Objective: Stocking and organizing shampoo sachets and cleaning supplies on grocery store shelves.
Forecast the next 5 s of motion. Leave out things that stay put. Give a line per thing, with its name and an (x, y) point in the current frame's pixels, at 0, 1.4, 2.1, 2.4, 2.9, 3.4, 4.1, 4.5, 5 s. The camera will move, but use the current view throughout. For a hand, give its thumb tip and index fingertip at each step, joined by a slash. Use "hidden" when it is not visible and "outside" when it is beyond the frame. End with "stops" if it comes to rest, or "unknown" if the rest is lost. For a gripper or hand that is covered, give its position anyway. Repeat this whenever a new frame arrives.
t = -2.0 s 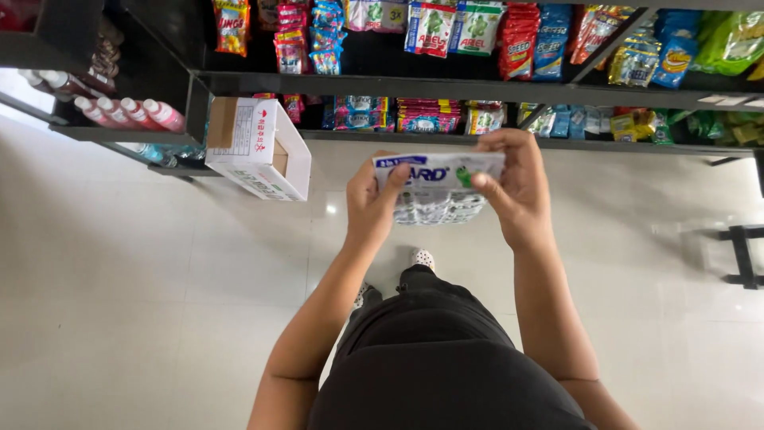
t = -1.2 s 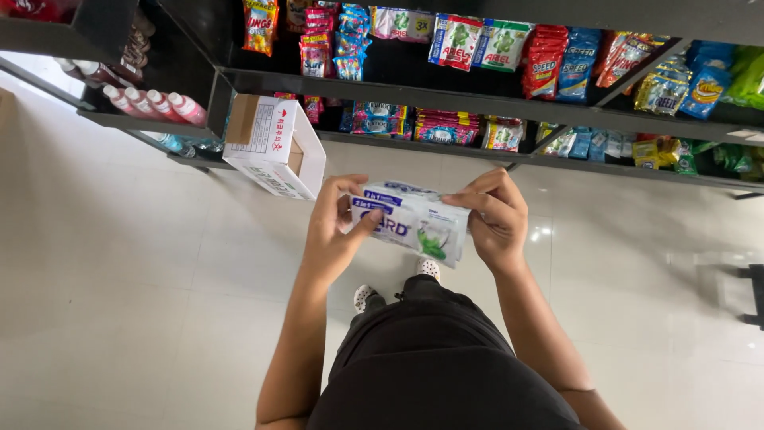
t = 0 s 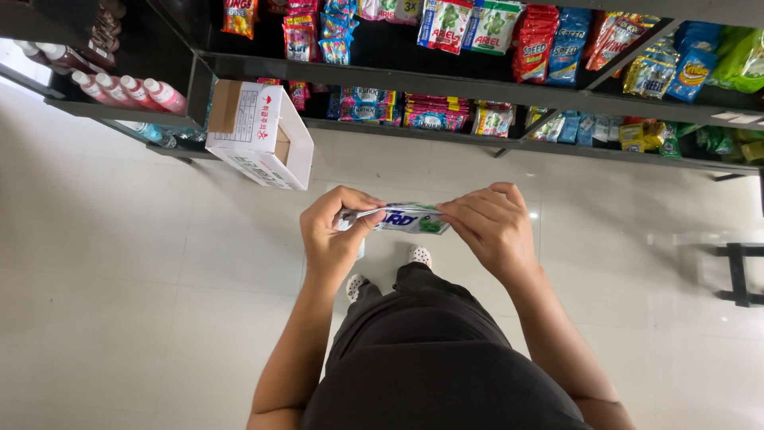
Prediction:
strip of white and green Gard shampoo sachets: (396, 219) (360, 241) (413, 202) (411, 203) (404, 235) (393, 236) (421, 212) (397, 236) (410, 229)
left hand: (385, 211)/(372, 212) (319, 209)/(326, 218) (420, 239)/(419, 223) (414, 245)/(421, 218) (406, 260)/(412, 236) (367, 271)/(377, 246) (427, 269)/(430, 237) (393, 275)/(406, 238) (394, 291)/(402, 254)
right hand: (443, 217)/(445, 207) (411, 256)/(387, 233) (444, 210)/(444, 186) (439, 215)/(438, 189) (434, 255)/(424, 230) (428, 236)/(421, 213) (446, 217)/(451, 195) (443, 253)/(425, 211) (454, 217)/(453, 205)

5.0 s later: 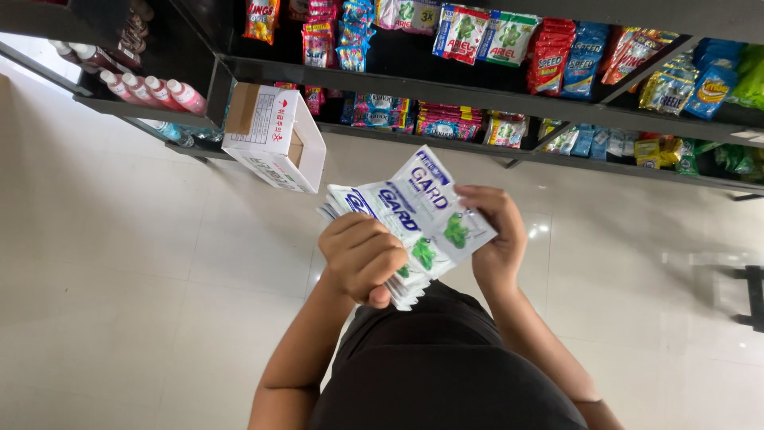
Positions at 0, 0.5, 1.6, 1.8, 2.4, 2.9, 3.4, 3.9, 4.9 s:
strip of white and green Gard shampoo sachets: (408, 231) (433, 214) (403, 243) (391, 242) (374, 243) (392, 225) (406, 204) (501, 147) (517, 89)
left hand: (386, 288)/(398, 254) (441, 288)/(445, 254) (367, 288)/(391, 240) (343, 270)/(376, 218) (308, 193)/(372, 226) (340, 184)/(392, 218) (352, 203)/(382, 171) (510, 180)/(474, 126) (506, 106)/(508, 67)
right hand: (454, 222)/(453, 209) (474, 209)/(453, 195) (441, 262)/(423, 220) (452, 274)/(424, 233) (454, 253)/(443, 243) (435, 196)/(447, 182) (413, 259)/(422, 200) (520, 167)/(501, 139) (541, 72)/(534, 50)

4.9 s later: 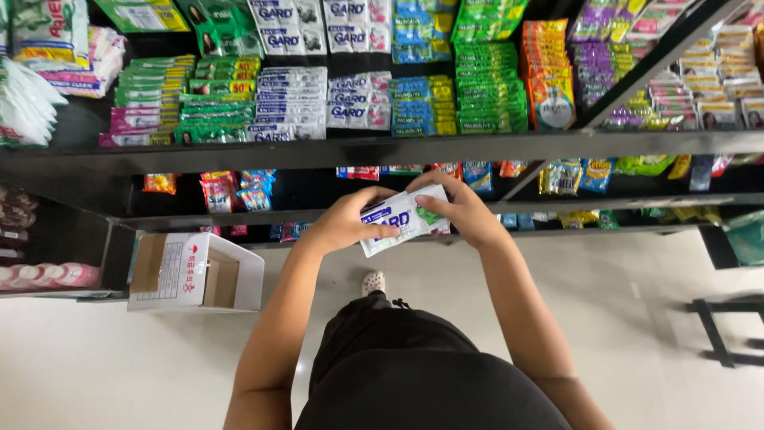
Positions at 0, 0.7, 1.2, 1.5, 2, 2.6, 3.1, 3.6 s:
strip of white and green Gard shampoo sachets: (405, 220) (390, 234) (364, 181) (353, 109) (381, 32) (377, 6) (379, 27) (361, 40)
left hand: (397, 236)/(396, 201) (380, 235)/(359, 213) (351, 182)/(329, 147) (340, 112)/(325, 78) (370, 31)/outside (350, 9)/outside (366, 57)/(365, 49) (348, 68)/(353, 50)
right hand: (418, 207)/(411, 188) (403, 251)/(407, 213) (380, 202)/(386, 161) (371, 128)/(382, 94) (389, 50)/(408, 15) (390, 20)/outside (394, 39)/(402, 7) (381, 50)/(384, 33)

